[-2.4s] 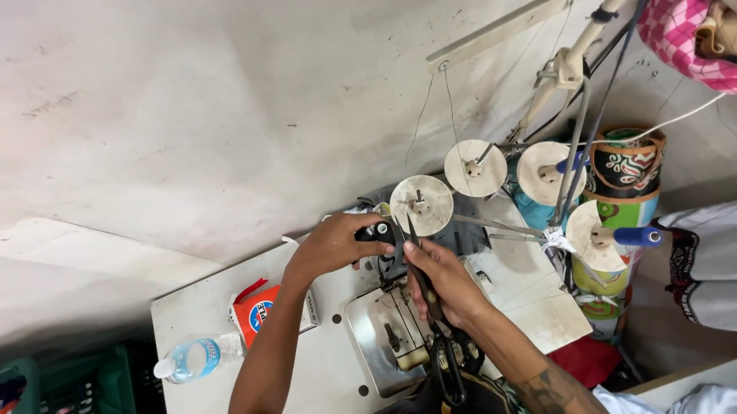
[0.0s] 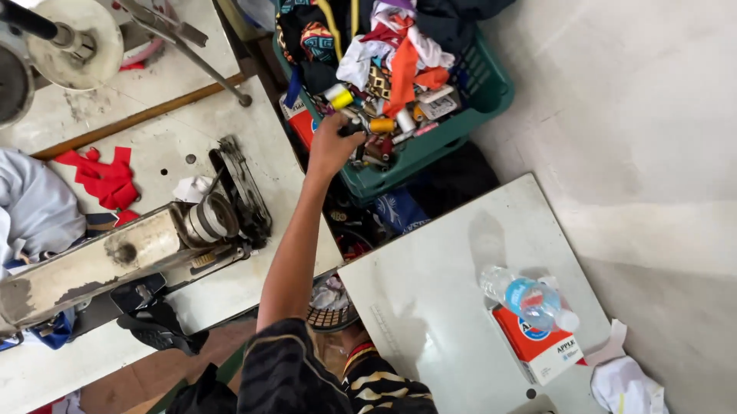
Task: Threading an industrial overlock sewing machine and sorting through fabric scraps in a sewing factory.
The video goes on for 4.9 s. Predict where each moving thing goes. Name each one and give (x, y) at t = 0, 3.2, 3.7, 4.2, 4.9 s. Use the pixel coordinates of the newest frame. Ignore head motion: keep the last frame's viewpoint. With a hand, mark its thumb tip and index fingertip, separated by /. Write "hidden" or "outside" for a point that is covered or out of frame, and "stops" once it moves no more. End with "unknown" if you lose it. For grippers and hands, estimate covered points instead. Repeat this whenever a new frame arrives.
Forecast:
large black tailor scissors: hidden hidden hidden (471, 212) (427, 187)
bundle of dark and white fabric: (420, 29) (370, 115) (385, 97) (381, 110) (362, 129)
left hand: (366, 139)/(352, 129) (369, 84)/(362, 81) (404, 63)/(386, 46) (412, 66)/(411, 55) (348, 146)/(336, 122)

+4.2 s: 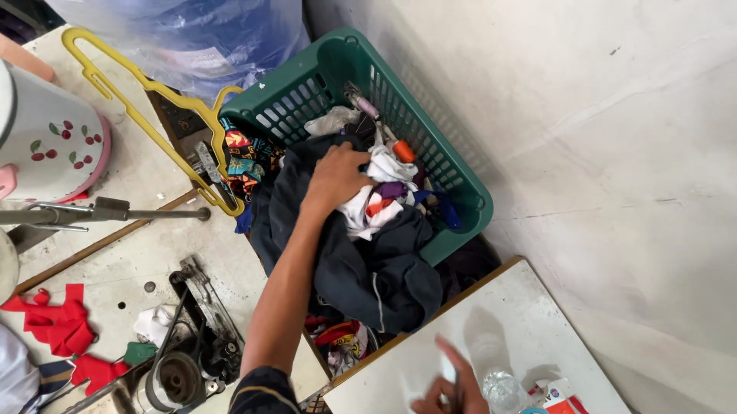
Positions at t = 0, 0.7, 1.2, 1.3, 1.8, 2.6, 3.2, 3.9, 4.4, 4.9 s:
large black tailor scissors: (457, 393) (404, 345) (426, 369) (414, 341) (373, 282) (375, 274) (380, 264) outside outside outside
blue thread spool: hidden hidden hidden hidden hidden hidden (333, 113) (388, 344) (443, 316) outside
bundle of dark and white fabric: (346, 236) (324, 276) (331, 252) (335, 250) (332, 252) (350, 238) (333, 240) (350, 245) (350, 245) hidden
left hand: (375, 182)/(373, 166) (310, 298)/(296, 264) (324, 275)/(341, 263) (312, 306)/(362, 262) (335, 115)/(353, 116) (333, 137)/(340, 131) (333, 110)/(322, 120) (374, 346)/(375, 355) (436, 334)/(420, 306) outside
right hand: (408, 398)/(439, 337) (371, 343)/(386, 302) (393, 355)/(421, 309) (381, 338)/(409, 280) (341, 282)/(358, 235) (345, 273)/(362, 230) (347, 260)/(368, 218) outside outside outside

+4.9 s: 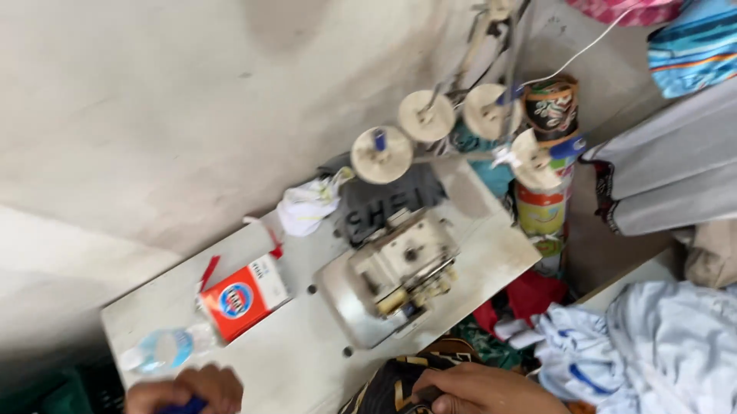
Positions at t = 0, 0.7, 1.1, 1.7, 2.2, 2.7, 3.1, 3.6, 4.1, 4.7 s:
large black tailor scissors: (426, 396) (602, 218) (529, 126) (536, 128) (527, 160) (517, 164) (511, 154) (517, 154) (547, 86) (479, 1)
blue thread spool: (182, 407) (418, 66) (433, 87) (401, 67) (433, 76) (432, 104) stops
left hand: (180, 409)/(182, 399) (445, 54)/(431, 42) (450, 64)/(463, 50) (415, 52)/(418, 33) (439, 71)/(448, 54) (397, 81)/(399, 55) outside outside (486, 35)/(489, 24) (460, 58)/(459, 45)
right hand: (429, 392)/(406, 396) (595, 192)/(539, 205) (511, 91)/(492, 64) (511, 102)/(493, 108) (503, 140)/(484, 143) (494, 139)/(477, 144) (486, 134)/(468, 139) (489, 133)/(471, 144) (507, 70)/(491, 81) (449, 19)/(445, 30)

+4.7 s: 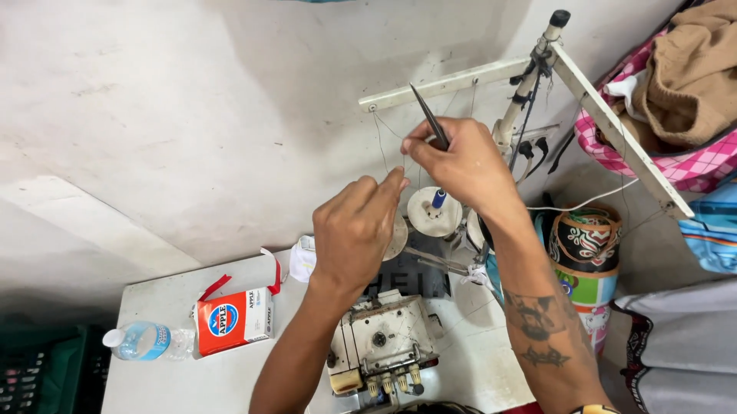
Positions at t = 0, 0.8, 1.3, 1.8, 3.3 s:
large black tailor scissors: (441, 138) (489, 227) (494, 236) (479, 198) (534, 272)
left hand: (402, 181)/(402, 171) (414, 199)/(420, 198) (422, 202)/(437, 196) (416, 203)/(426, 195) (427, 246)/(446, 242)
right hand: (411, 146)/(409, 152) (443, 217)/(443, 214) (437, 230)/(435, 227) (429, 181)/(426, 180) (531, 232)/(533, 245)

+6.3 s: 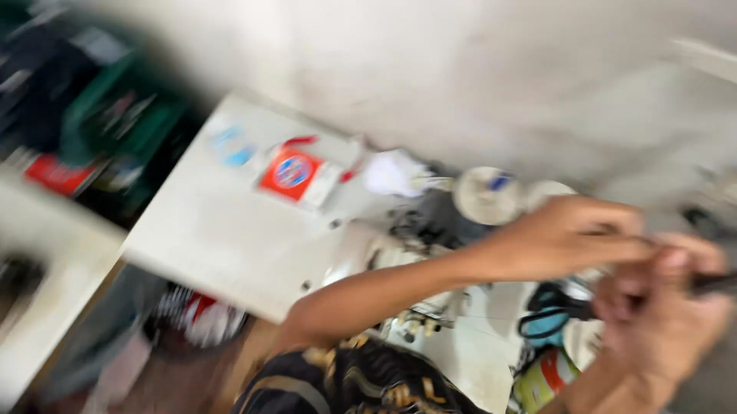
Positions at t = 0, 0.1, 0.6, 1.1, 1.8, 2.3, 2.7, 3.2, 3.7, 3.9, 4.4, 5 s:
large black tailor scissors: (639, 297) (639, 322) (600, 305) (608, 282) (642, 274) (624, 339) (566, 355) (538, 360) (523, 272) (518, 280) (547, 300) (529, 279)
left hand: (655, 239)/(633, 259) (639, 257)/(627, 266) (626, 249)/(602, 259) (610, 250)/(590, 263) (629, 259)/(617, 276) (444, 191)/(443, 200) (350, 173)/(360, 138) (511, 177)/(516, 179) (514, 226)/(514, 224) (518, 219)/(523, 215) (600, 99)/(589, 120) (632, 96)/(651, 61)
right hand: (687, 257)/(655, 259) (728, 323)/(678, 242) (612, 277)/(580, 296) (593, 252)/(570, 270) (621, 243)/(604, 255) (646, 306)/(631, 276) (568, 332)/(533, 324) (518, 333)/(494, 344) (495, 245)/(514, 216) (491, 246)/(481, 242) (518, 257)/(498, 252) (493, 242)/(474, 238)

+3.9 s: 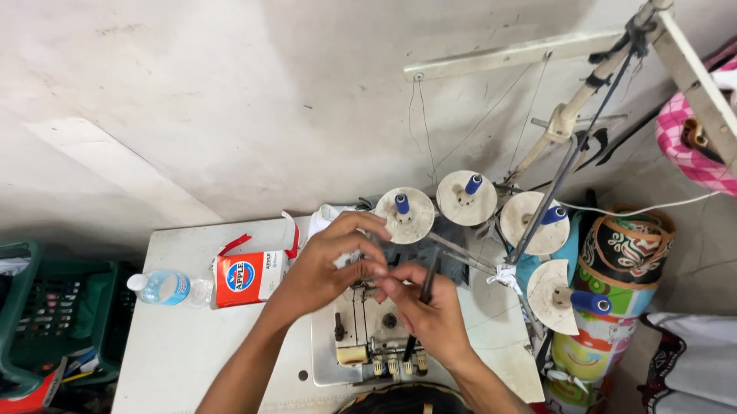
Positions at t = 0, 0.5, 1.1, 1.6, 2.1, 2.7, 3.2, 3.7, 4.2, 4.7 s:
large black tailor scissors: (423, 301) (445, 311) (414, 306) (384, 235) (385, 179) (424, 239) (461, 259) (417, 185) (445, 199) (454, 249)
left hand: (382, 257)/(384, 252) (388, 131)/(398, 145) (416, 112)/(418, 77) (338, 196)/(368, 177) (355, 213)/(366, 205) (364, 212)/(376, 210) (337, 196)/(362, 194) (374, 208)/(381, 200) (369, 210)/(377, 200) (376, 226)/(386, 221)
right hand: (385, 284)/(378, 284) (402, 288)/(389, 289) (368, 290)/(356, 292) (325, 228)/(322, 236) (353, 188)/(362, 194) (379, 228)/(379, 216) (404, 242)/(406, 237) (369, 183)/(361, 176) (389, 187)/(380, 167) (398, 240)/(397, 237)

